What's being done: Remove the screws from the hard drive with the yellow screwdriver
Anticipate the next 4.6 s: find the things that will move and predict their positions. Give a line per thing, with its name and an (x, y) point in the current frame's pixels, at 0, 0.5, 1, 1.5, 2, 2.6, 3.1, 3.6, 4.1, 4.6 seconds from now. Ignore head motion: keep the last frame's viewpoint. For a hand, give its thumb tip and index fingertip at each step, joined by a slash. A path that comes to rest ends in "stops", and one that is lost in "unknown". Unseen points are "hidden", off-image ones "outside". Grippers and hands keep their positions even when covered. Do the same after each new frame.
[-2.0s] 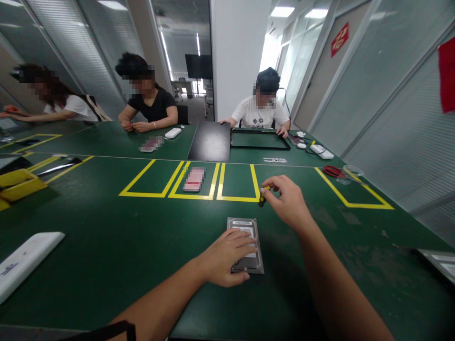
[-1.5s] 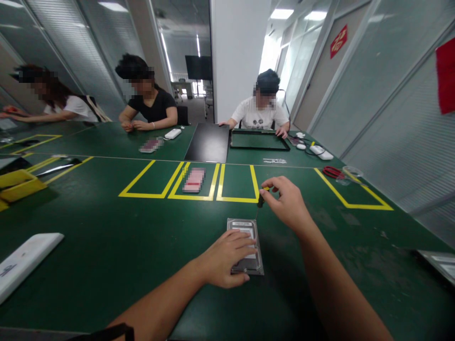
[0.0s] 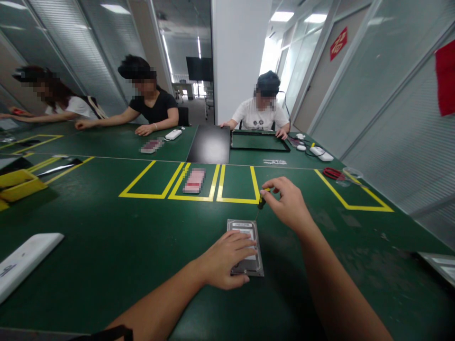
yellow and black screwdriver: (262, 203) (263, 202) (263, 202) (263, 202) (264, 202) (278, 192) (288, 227) (284, 220) (276, 220) (272, 218)
right hand: (266, 192)/(264, 191) (267, 192)/(265, 190) (268, 192)/(265, 190) (264, 195)/(264, 190) (263, 199)/(264, 192) (273, 197)/(274, 192) (292, 230)/(280, 225) (294, 238)/(280, 230) (283, 234)/(271, 228) (280, 233)/(267, 226)

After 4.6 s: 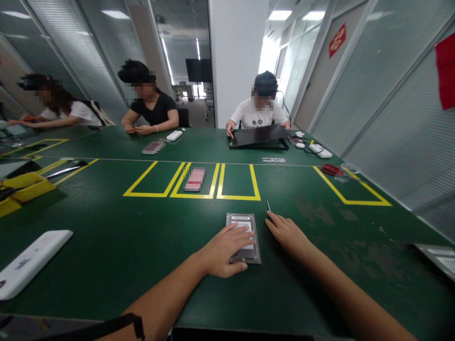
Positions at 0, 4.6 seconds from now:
right hand: (278, 228)/(266, 221) (372, 221)/(373, 229)

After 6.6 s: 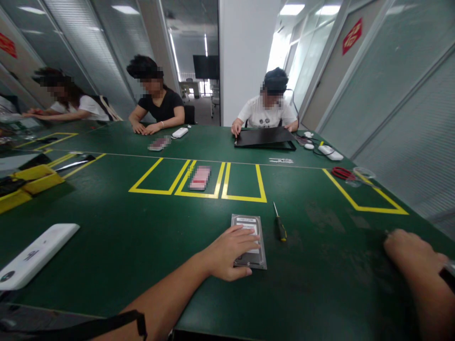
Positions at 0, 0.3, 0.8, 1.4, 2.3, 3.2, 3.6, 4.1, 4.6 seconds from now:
left hand: (249, 276)/(261, 248) (249, 276)/(262, 249) (249, 276)/(262, 248) (239, 235)/(240, 227) (241, 235)/(246, 234) (239, 237)/(241, 239) (236, 228)/(238, 231) (233, 224)/(235, 226) (230, 228)/(232, 228)

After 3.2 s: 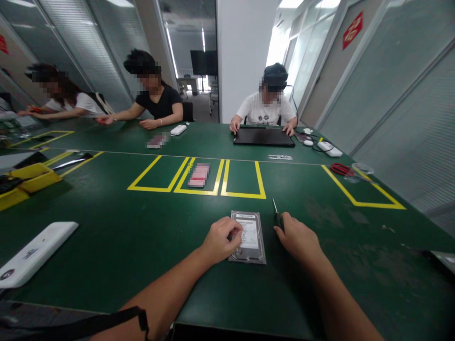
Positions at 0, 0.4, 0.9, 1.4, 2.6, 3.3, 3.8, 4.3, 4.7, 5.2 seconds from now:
yellow and black screwdriver: (278, 219) (278, 219) (278, 219) (279, 220) (279, 195) (275, 199) (275, 200) (275, 201) (270, 205) (254, 214)
left hand: (238, 233)/(241, 235) (236, 224)/(238, 227) (233, 220)/(235, 222) (230, 224)/(232, 225) (228, 225)/(231, 223) (232, 229)/(233, 232) (231, 233)/(232, 234) stops
right hand: (278, 227)/(282, 223) (277, 226)/(282, 224) (277, 226)/(282, 226) (277, 227)/(282, 226) (279, 195)/(278, 193) (272, 194)/(269, 191) (271, 197)/(270, 194) (271, 197)/(269, 197) (263, 201)/(262, 202) (249, 208)/(252, 210)

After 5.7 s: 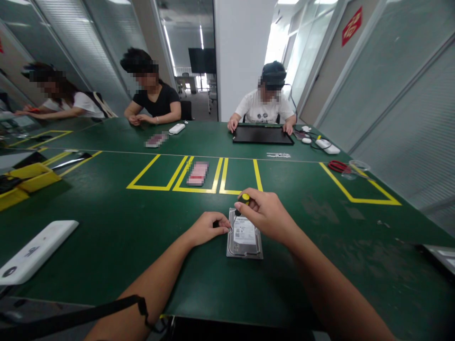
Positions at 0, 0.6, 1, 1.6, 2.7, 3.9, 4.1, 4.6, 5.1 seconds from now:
yellow and black screwdriver: (239, 208) (235, 210) (235, 209) (234, 209) (233, 212) stops
right hand: (238, 204)/(241, 207) (233, 206)/(233, 204) (233, 205)/(235, 204) (234, 208)/(233, 197) (233, 205)/(233, 203) (233, 206)/(230, 203) stops

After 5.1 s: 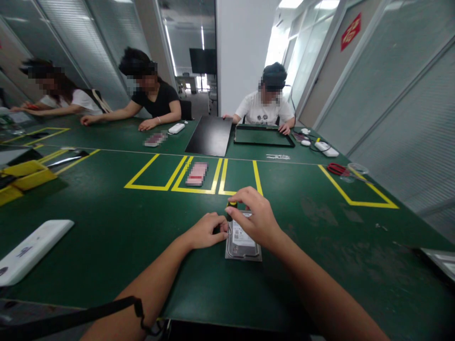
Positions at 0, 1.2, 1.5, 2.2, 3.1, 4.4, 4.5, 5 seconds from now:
right hand: (231, 208)/(229, 204) (234, 206)/(231, 204) (234, 206)/(230, 203) (231, 207)/(232, 204) (231, 217)/(227, 205) (231, 208)/(232, 205) (231, 209)/(233, 207) (235, 207)/(228, 200)

